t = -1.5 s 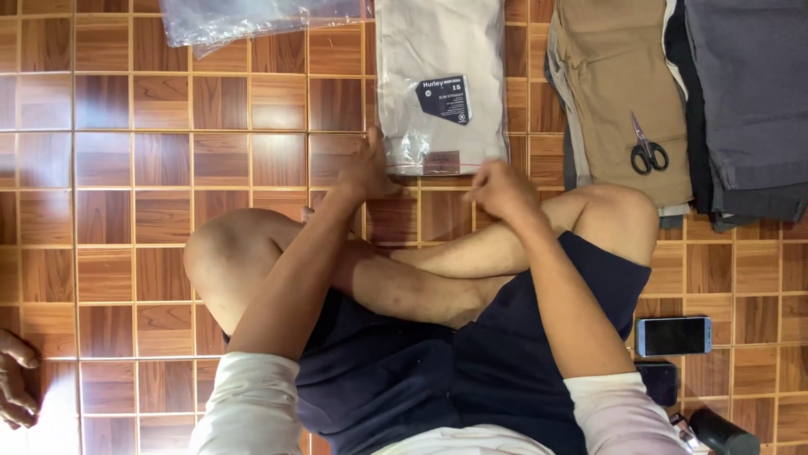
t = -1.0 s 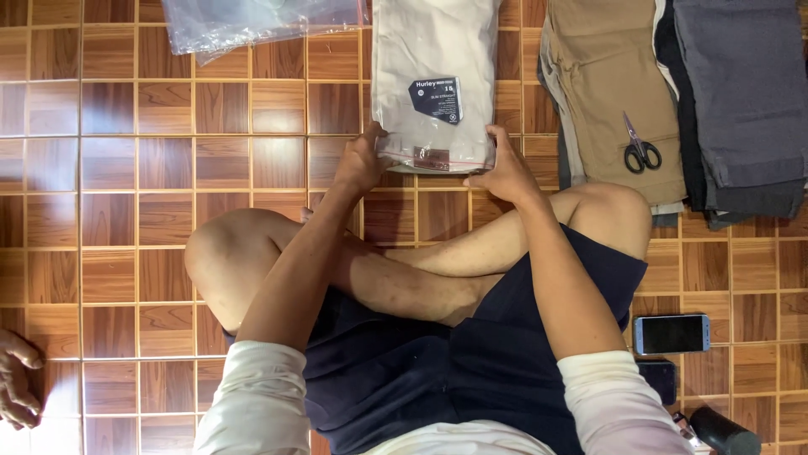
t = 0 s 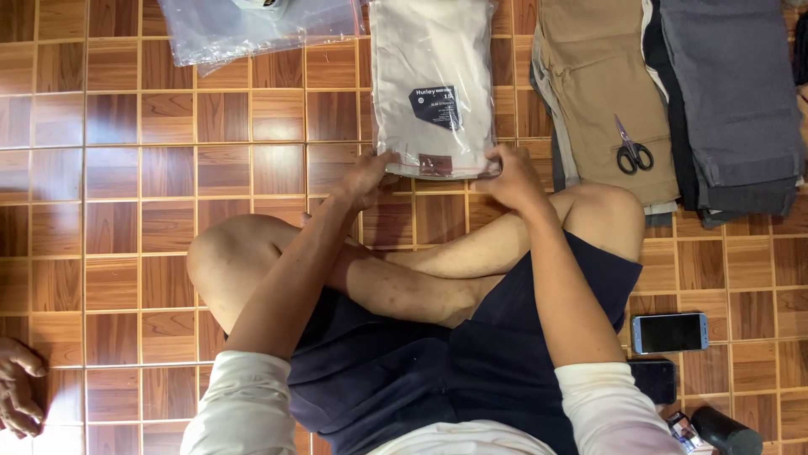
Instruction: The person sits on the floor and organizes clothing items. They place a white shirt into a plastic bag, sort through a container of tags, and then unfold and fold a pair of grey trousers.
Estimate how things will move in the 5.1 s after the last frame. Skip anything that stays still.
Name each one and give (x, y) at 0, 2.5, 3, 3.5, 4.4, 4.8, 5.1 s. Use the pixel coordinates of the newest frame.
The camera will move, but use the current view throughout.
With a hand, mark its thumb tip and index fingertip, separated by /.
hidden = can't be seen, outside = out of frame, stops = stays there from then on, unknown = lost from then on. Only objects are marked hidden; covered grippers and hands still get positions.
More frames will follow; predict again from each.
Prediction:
grey trousers: (732, 82) (732, 82) (732, 82) (732, 82) (807, 58) (489, 120) (334, 149)
black-handled scissors: (630, 149) (630, 149) (630, 149) (645, 173) (640, 177) stops
left hand: (400, 153)/(388, 149) (401, 136)/(374, 91) (408, 137)/(384, 102) (407, 140)/(384, 102) (424, 107)/(412, 95) (363, 217)/(352, 191) (148, 157)/(144, 145)
right hand: (471, 193)/(489, 160) outside (623, 155)/(661, 131) (634, 173)/(662, 154) outside (399, 155)/(405, 162) (538, 91)/(544, 70)

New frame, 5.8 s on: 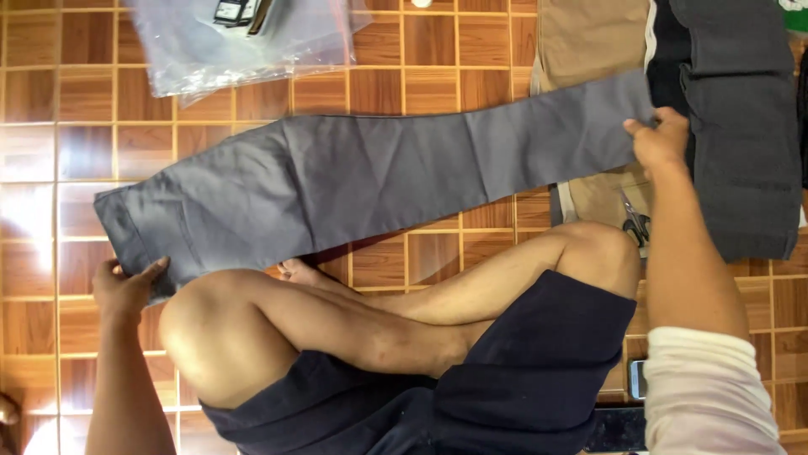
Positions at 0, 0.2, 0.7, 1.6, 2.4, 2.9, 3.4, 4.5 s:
grey trousers: (353, 177) (355, 184) (360, 199) (351, 204) (351, 194) (344, 173) (343, 174) (306, 174)
left hand: (166, 261)/(129, 262) (119, 254)/(100, 265) (180, 291)/(132, 261) (138, 305)/(137, 283) (79, 249)/(87, 248) (84, 165)/(82, 207) (188, 276)/(144, 231) (440, 213)/(428, 180)
right hand: (626, 121)/(638, 115) (662, 129)/(676, 128) (651, 184)/(666, 170) (662, 158)/(676, 145) (671, 92)/(672, 91) (592, 55)/(621, 44) (622, 58)/(635, 48) (451, 178)/(462, 150)

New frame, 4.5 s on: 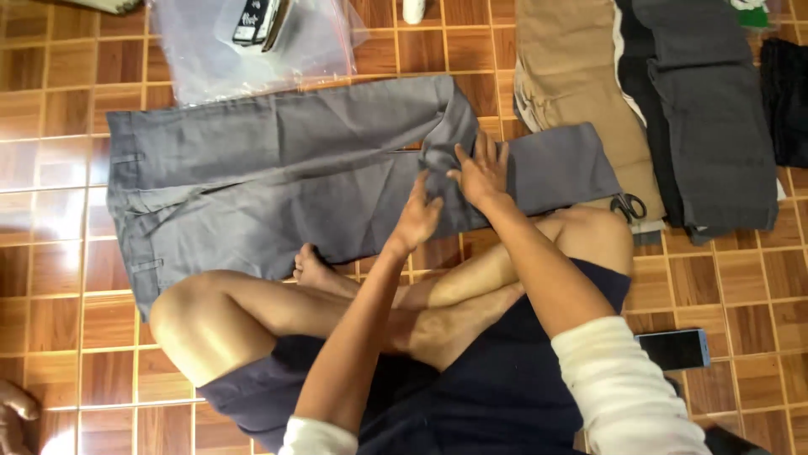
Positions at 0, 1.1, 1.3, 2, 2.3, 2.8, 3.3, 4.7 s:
grey trousers: (316, 177) (319, 173) (320, 156) (322, 135) (318, 131) (315, 135) (318, 131) (323, 139)
left hand: (441, 200)/(428, 172) (435, 162)/(423, 165) (437, 149)/(423, 163) (411, 134)/(416, 138) (417, 134)/(418, 143) (445, 141)/(444, 137) (448, 157)/(441, 142) (441, 173)/(435, 181)
right hand: (449, 171)/(458, 146) (441, 168)/(464, 145) (424, 171)/(431, 154) (427, 157)/(430, 150) (475, 125)/(460, 129) (474, 137)/(462, 139) (457, 147)/(453, 144) (478, 117)/(473, 123)

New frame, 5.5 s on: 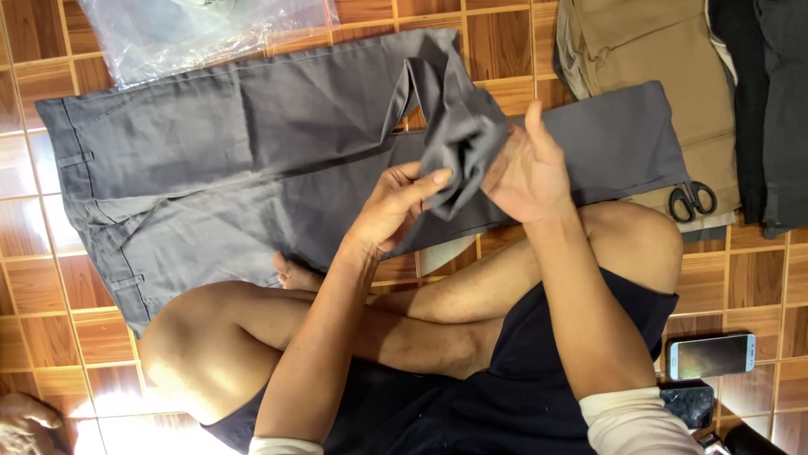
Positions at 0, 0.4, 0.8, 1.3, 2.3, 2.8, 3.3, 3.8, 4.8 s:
left hand: (453, 172)/(456, 174) (387, 139)/(391, 136) (426, 171)/(432, 157) (419, 169)/(432, 169) (447, 221)/(450, 182) (436, 168)/(433, 156) (434, 199)/(430, 158) (460, 201)/(449, 189) (461, 204)/(464, 190)
right hand: (534, 108)/(475, 112) (515, 134)/(483, 128) (510, 136)/(485, 139) (492, 146)/(480, 148) (487, 137)/(474, 132) (459, 172)/(466, 152) (458, 197)/(450, 159) (486, 191)/(465, 161) (464, 170)/(460, 164)

